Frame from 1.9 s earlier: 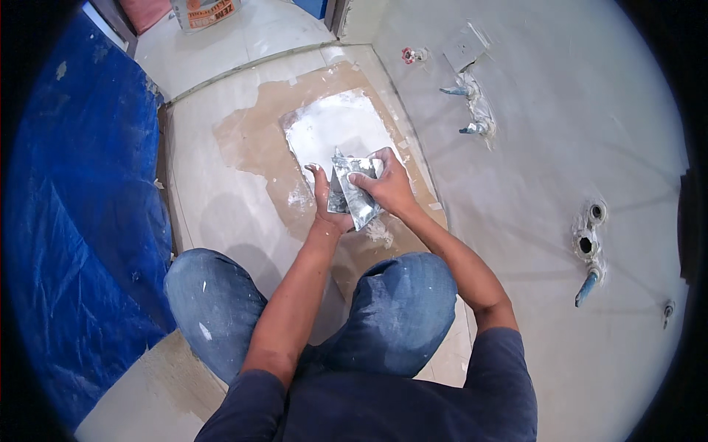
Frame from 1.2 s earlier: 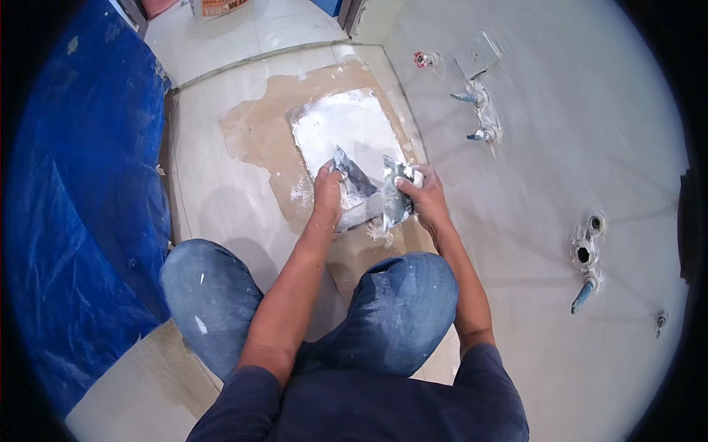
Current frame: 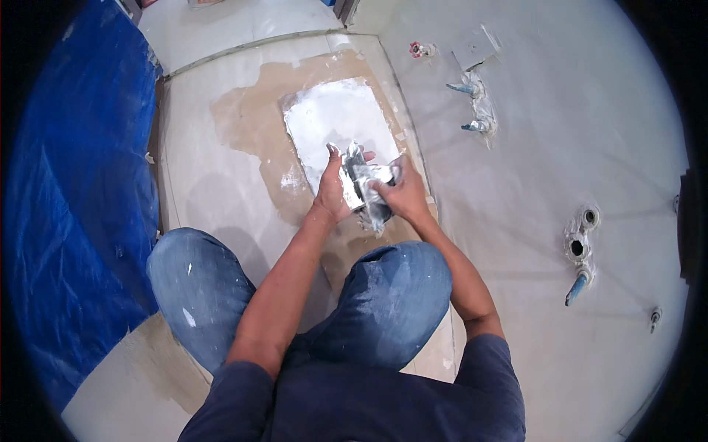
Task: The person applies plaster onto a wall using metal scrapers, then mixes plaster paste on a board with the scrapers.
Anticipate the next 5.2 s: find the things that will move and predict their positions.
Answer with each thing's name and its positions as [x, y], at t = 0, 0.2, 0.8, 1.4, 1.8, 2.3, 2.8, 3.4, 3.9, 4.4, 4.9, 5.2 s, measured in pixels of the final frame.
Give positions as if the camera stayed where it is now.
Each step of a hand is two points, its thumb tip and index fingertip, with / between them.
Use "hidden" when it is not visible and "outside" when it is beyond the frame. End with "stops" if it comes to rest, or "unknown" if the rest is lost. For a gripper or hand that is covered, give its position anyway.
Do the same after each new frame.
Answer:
metal scraper with white grip: [351, 177] [349, 172] [357, 180] [345, 187] [350, 177] [341, 168] [350, 174] [364, 188] [330, 156] [368, 167] [368, 157] [381, 168]
plaster-stained metal scraper: [375, 193] [372, 198] [381, 166] [362, 183] [380, 176] [369, 188] [390, 175] [391, 165] [417, 164] [411, 154] [404, 163] [385, 213]
left hand: [325, 142]/[363, 144] [321, 141]/[363, 144] [325, 139]/[374, 143] [323, 142]/[369, 149] [314, 138]/[366, 143] [312, 135]/[358, 139] [325, 139]/[364, 142] [359, 170]/[380, 163] [310, 143]/[327, 135] [364, 153]/[350, 149] [365, 148]/[354, 145] [379, 161]/[368, 153]
right hand: [372, 181]/[393, 165] [366, 188]/[390, 170] [372, 154]/[400, 143] [361, 173]/[386, 155] [362, 179]/[388, 160] [359, 188]/[385, 169] [382, 168]/[404, 157] [383, 155]/[408, 145] [421, 159]/[427, 154] [410, 161]/[417, 151] [396, 171]/[394, 159] [393, 195]/[388, 176]

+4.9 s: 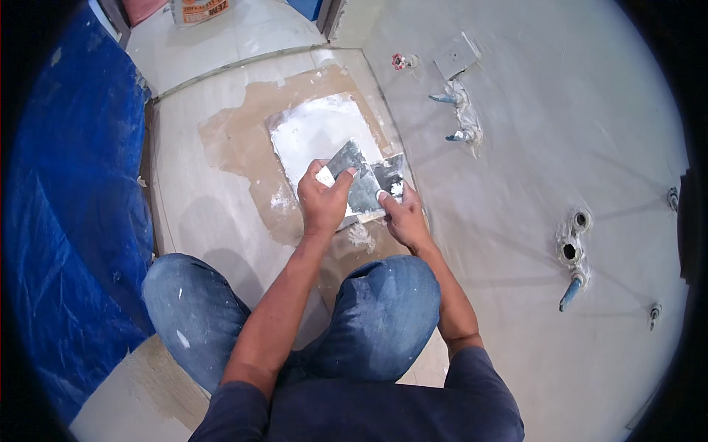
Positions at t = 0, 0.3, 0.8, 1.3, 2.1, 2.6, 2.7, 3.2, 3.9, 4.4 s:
metal scraper with white grip: [353, 176] [366, 185] [362, 183] [366, 190] [364, 203] [362, 226] [366, 230] [375, 225] [346, 203] [331, 187]
plaster-stained metal scraper: [389, 179] [373, 230] [394, 192] [382, 235] [387, 226] [408, 221] [410, 215] [409, 243] [403, 204] [378, 185]
left hand: [349, 167]/[338, 165] [363, 179]/[352, 171] [362, 175]/[352, 170] [365, 180]/[352, 172] [352, 184]/[344, 180] [353, 206]/[350, 203] [361, 216]/[361, 214] [360, 213]/[360, 214] [344, 183]/[353, 180] [316, 158]/[349, 142]
right hand: [382, 188]/[379, 176] [379, 212]/[374, 192] [395, 195]/[386, 181] [386, 210]/[377, 201] [411, 237]/[390, 218] [414, 214]/[412, 207] [421, 209]/[412, 208] [410, 228]/[404, 232] [416, 196]/[419, 188] [380, 168]/[391, 165]

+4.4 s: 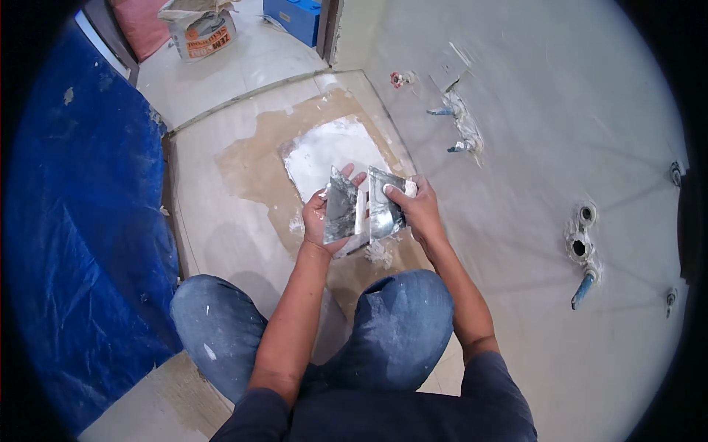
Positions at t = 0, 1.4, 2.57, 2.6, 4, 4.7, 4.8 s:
metal scraper with white grip: [343, 208] [380, 207] [361, 213] [362, 213] [334, 273] [337, 285] [339, 285]
plaster-stained metal scraper: [388, 202] [384, 244] [392, 203] [391, 204] [422, 204] [393, 203] [386, 206]
left hand: [327, 182]/[357, 164] [363, 194]/[363, 198] [357, 206]/[343, 200] [358, 206]/[344, 199] [334, 242]/[318, 243] [341, 252]/[323, 239] [342, 251]/[324, 238]
right hand: [388, 186]/[400, 181] [403, 213]/[384, 224] [390, 216]/[389, 214] [389, 219]/[388, 217] [420, 202]/[423, 198] [389, 205]/[409, 196] [379, 209]/[399, 198]

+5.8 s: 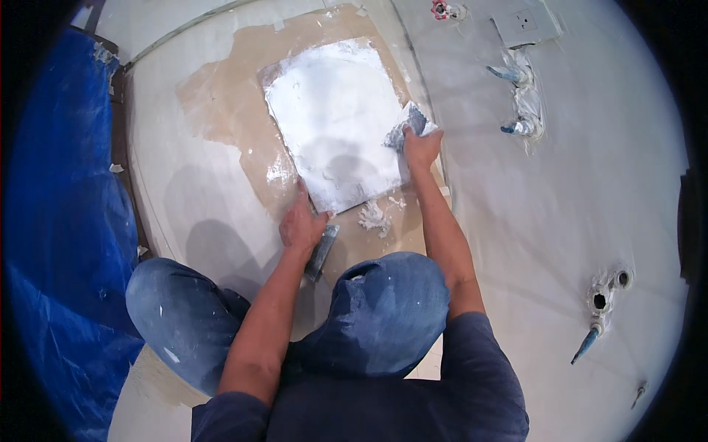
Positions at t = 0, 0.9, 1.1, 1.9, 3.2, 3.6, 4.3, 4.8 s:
metal scraper with white grip: [322, 252] [323, 251] [321, 252] [320, 251] [376, 231] [406, 250] [390, 249] [403, 237]
plaster-stained metal scraper: [407, 128] [398, 87] [390, 78] [321, 109] [417, 208] [438, 213] [410, 246] [433, 245]
left hand: [328, 212]/[297, 177] [329, 214]/[298, 179] [329, 215]/[298, 181] [328, 212]/[296, 178] [379, 225]/[388, 220] [394, 254]/[404, 252] [395, 239]/[401, 236] [388, 241]/[396, 239]
right hand: [407, 124]/[432, 127] [395, 85]/[423, 81] [387, 73]/[414, 68] [328, 110]/[341, 86] [434, 207]/[431, 198] [455, 215]/[453, 206] [424, 247]/[426, 239] [460, 248]/[449, 237]

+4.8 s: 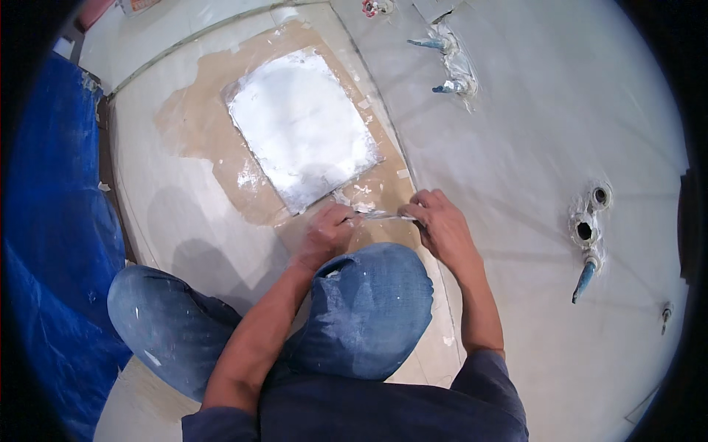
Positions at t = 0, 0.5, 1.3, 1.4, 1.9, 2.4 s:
metal scraper with white grip: [366, 215] [364, 217] [351, 231] [343, 228] [306, 196] [284, 189]
plaster-stained metal scraper: [396, 217] [391, 215] [386, 200] [371, 214] [388, 159] [368, 153]
left hand: [353, 221]/[359, 218] [348, 218]/[355, 217] [340, 209]/[345, 208] [332, 206]/[338, 205] [277, 192]/[284, 193] [258, 188]/[266, 188]
right hand: [424, 215]/[410, 205] [421, 212]/[407, 204] [394, 194]/[384, 190] [379, 202]/[371, 198] [398, 150]/[395, 148] [382, 144]/[379, 142]

